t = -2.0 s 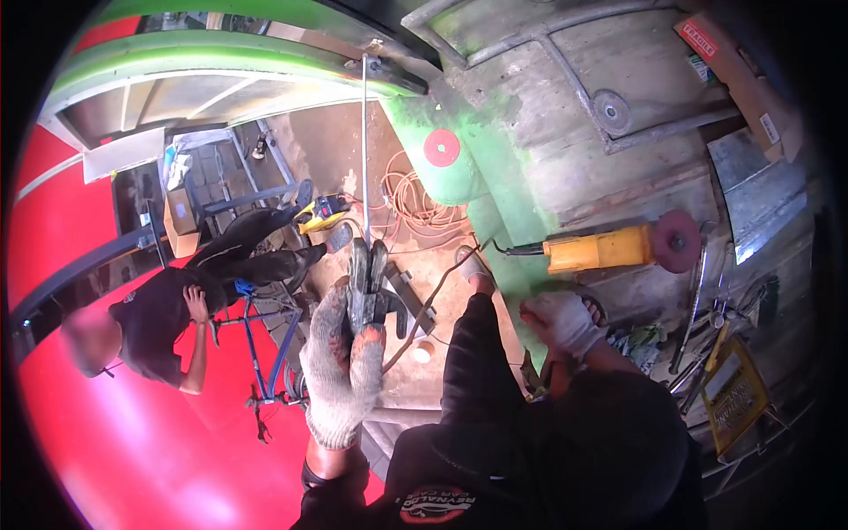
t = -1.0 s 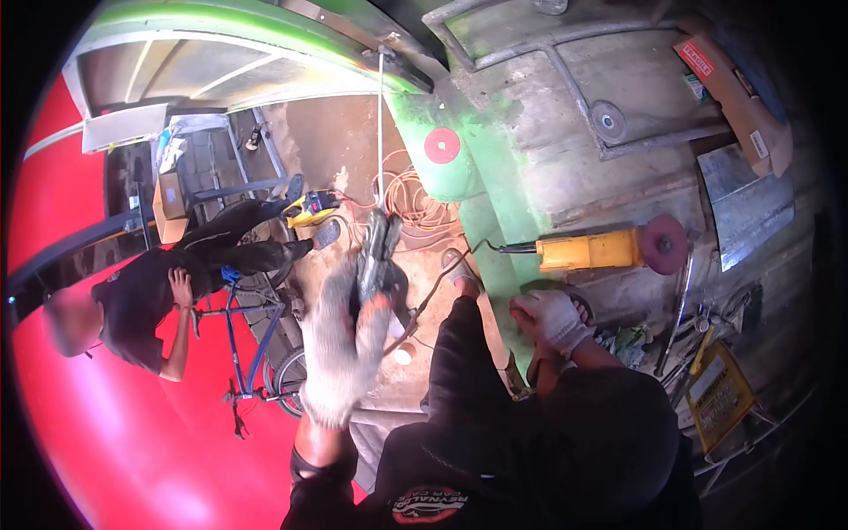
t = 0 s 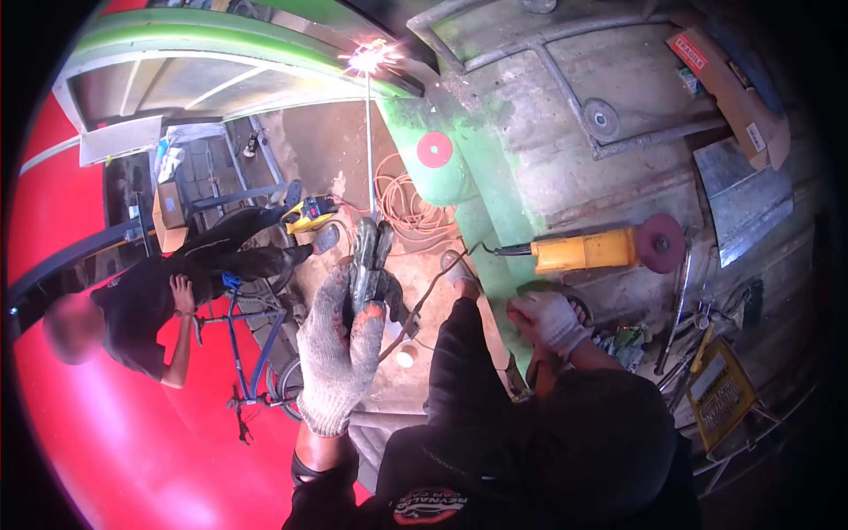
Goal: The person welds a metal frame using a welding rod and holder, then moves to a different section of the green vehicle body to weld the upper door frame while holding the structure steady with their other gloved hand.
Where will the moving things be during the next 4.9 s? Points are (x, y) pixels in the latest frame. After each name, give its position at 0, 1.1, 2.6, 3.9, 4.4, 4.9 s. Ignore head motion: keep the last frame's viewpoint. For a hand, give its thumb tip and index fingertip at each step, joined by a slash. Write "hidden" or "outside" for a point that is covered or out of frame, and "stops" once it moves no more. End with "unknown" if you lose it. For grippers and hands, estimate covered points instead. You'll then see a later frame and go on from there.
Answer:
black electrode holder with welding rod: (368, 262) (370, 255) (367, 252) (366, 245) stops
left hand: (375, 304)/(346, 262) (376, 301)/(350, 262) (368, 295)/(343, 248) (364, 286)/(340, 242) (372, 286)/(346, 244) (373, 284)/(348, 245)

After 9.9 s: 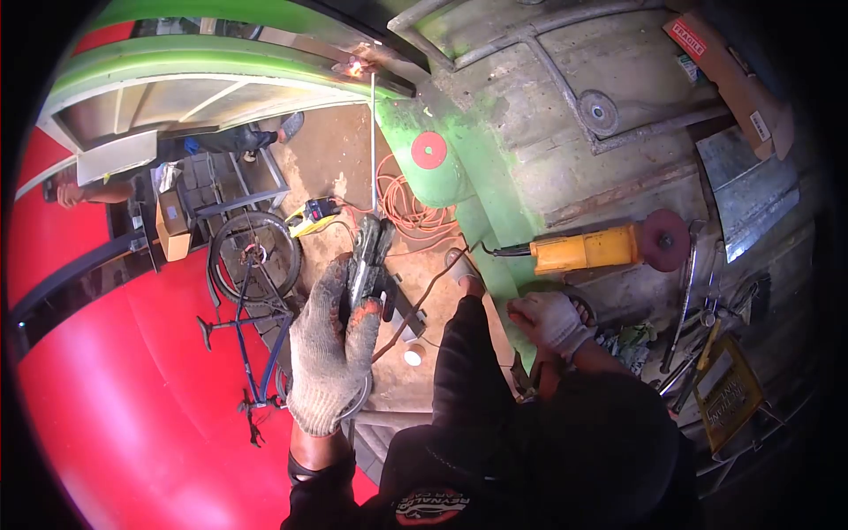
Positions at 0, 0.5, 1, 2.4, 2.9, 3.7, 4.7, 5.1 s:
black electrode holder with welding rod: (368, 257) (358, 245) (357, 241) (356, 238) (355, 234) (356, 230) stops
left hand: (374, 301)/(350, 260) (361, 283)/(336, 244) (362, 280)/(338, 245) (358, 277)/(336, 237) (358, 274)/(336, 235) (360, 269)/(336, 231) stops

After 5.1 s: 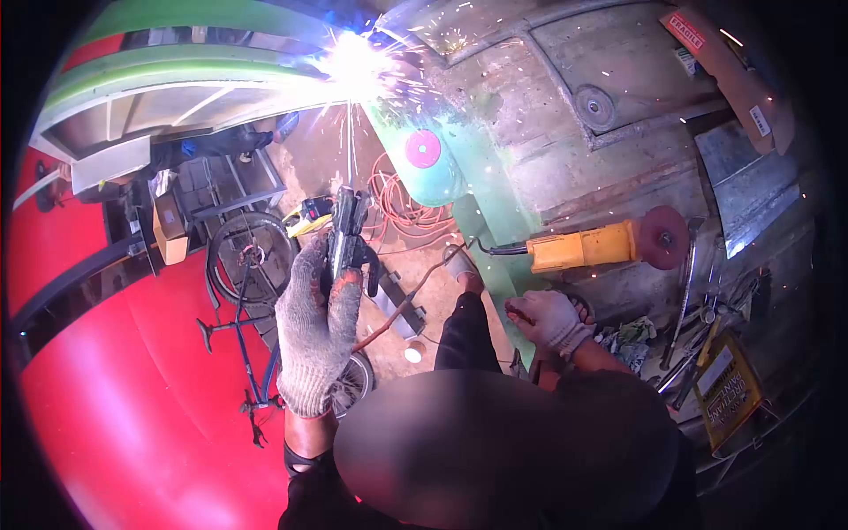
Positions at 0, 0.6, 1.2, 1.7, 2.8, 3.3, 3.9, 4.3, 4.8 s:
black electrode holder with welding rod: (346, 229) (344, 227) (344, 225) (346, 221) (364, 237) (370, 309) (77, 423) hidden hidden
left hand: (348, 270)/(325, 232) (351, 266)/(325, 232) (346, 265)/(326, 225) (349, 263)/(326, 227) (366, 277)/(346, 243) (373, 351)/(366, 306) (101, 451)/(64, 394) unknown
right hand: (512, 314)/(510, 303) (514, 315)/(512, 304) (513, 314)/(511, 304) (513, 314)/(511, 304) (512, 314)/(512, 304) (560, 313)/(555, 299) (763, 445)/(775, 393) (205, 461)/(233, 85) (424, 345)/(461, 274)

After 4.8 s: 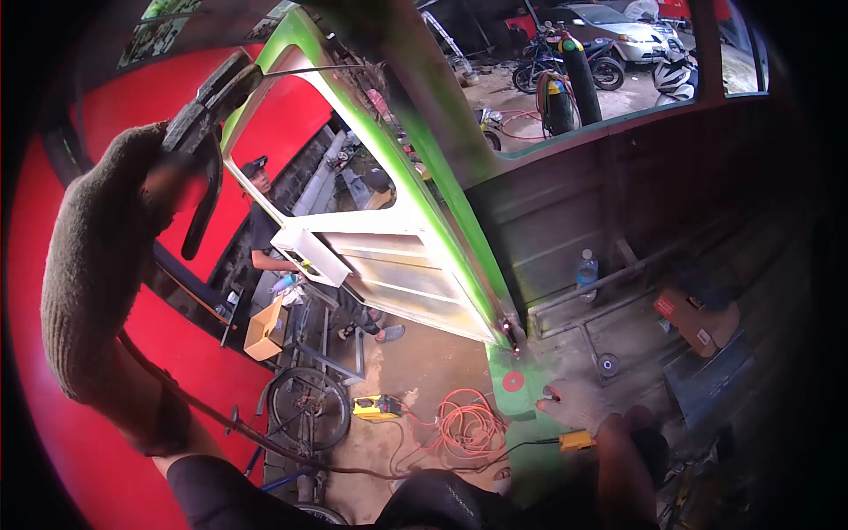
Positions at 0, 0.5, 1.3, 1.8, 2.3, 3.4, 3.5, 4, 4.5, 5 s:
black electrode holder with welding rod: (205, 117) (258, 71) (209, 24) outside (239, 14) outside outside (234, 31) (227, 67) (220, 83)
left hand: (164, 167)/(173, 140) (202, 108)/(214, 85) (171, 9)/(148, 56) (178, 4)/(171, 35) (206, 14)/(201, 32) outside outside (203, 58)/(182, 58) (182, 90)/(185, 88) (177, 124)/(178, 108)
right hand: (541, 405)/(550, 395) (636, 295)/(641, 282) (571, 149)/(570, 123) (557, 113)/(574, 125) (559, 112)/(579, 123) (561, 109)/(577, 121) stops

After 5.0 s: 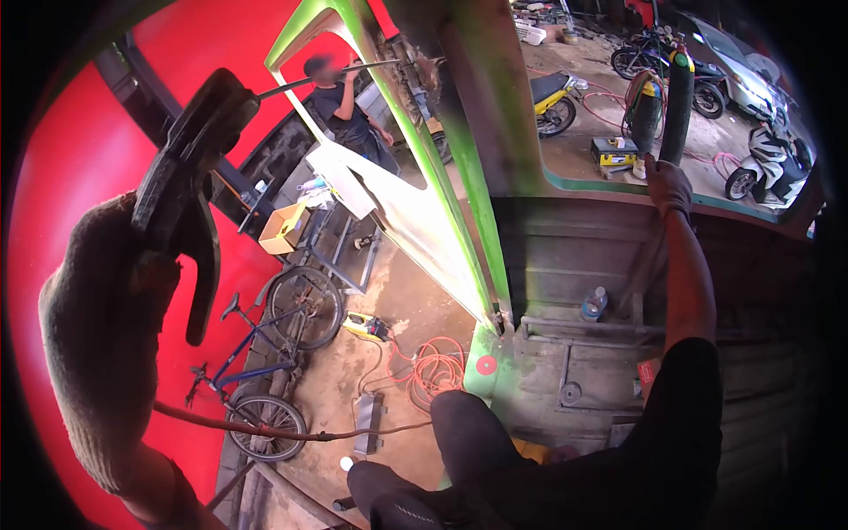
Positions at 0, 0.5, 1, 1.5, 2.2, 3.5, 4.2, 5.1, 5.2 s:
black electrode holder with welding rod: (192, 159) (199, 177) (176, 201) (214, 193) (220, 209) (216, 210) (227, 198) stops
left hand: (154, 250)/(151, 209) (162, 247)/(155, 214) (173, 294)/(141, 239) (190, 281)/(171, 226) (199, 304)/(175, 233) (192, 316)/(166, 244) (198, 293)/(176, 223) stops

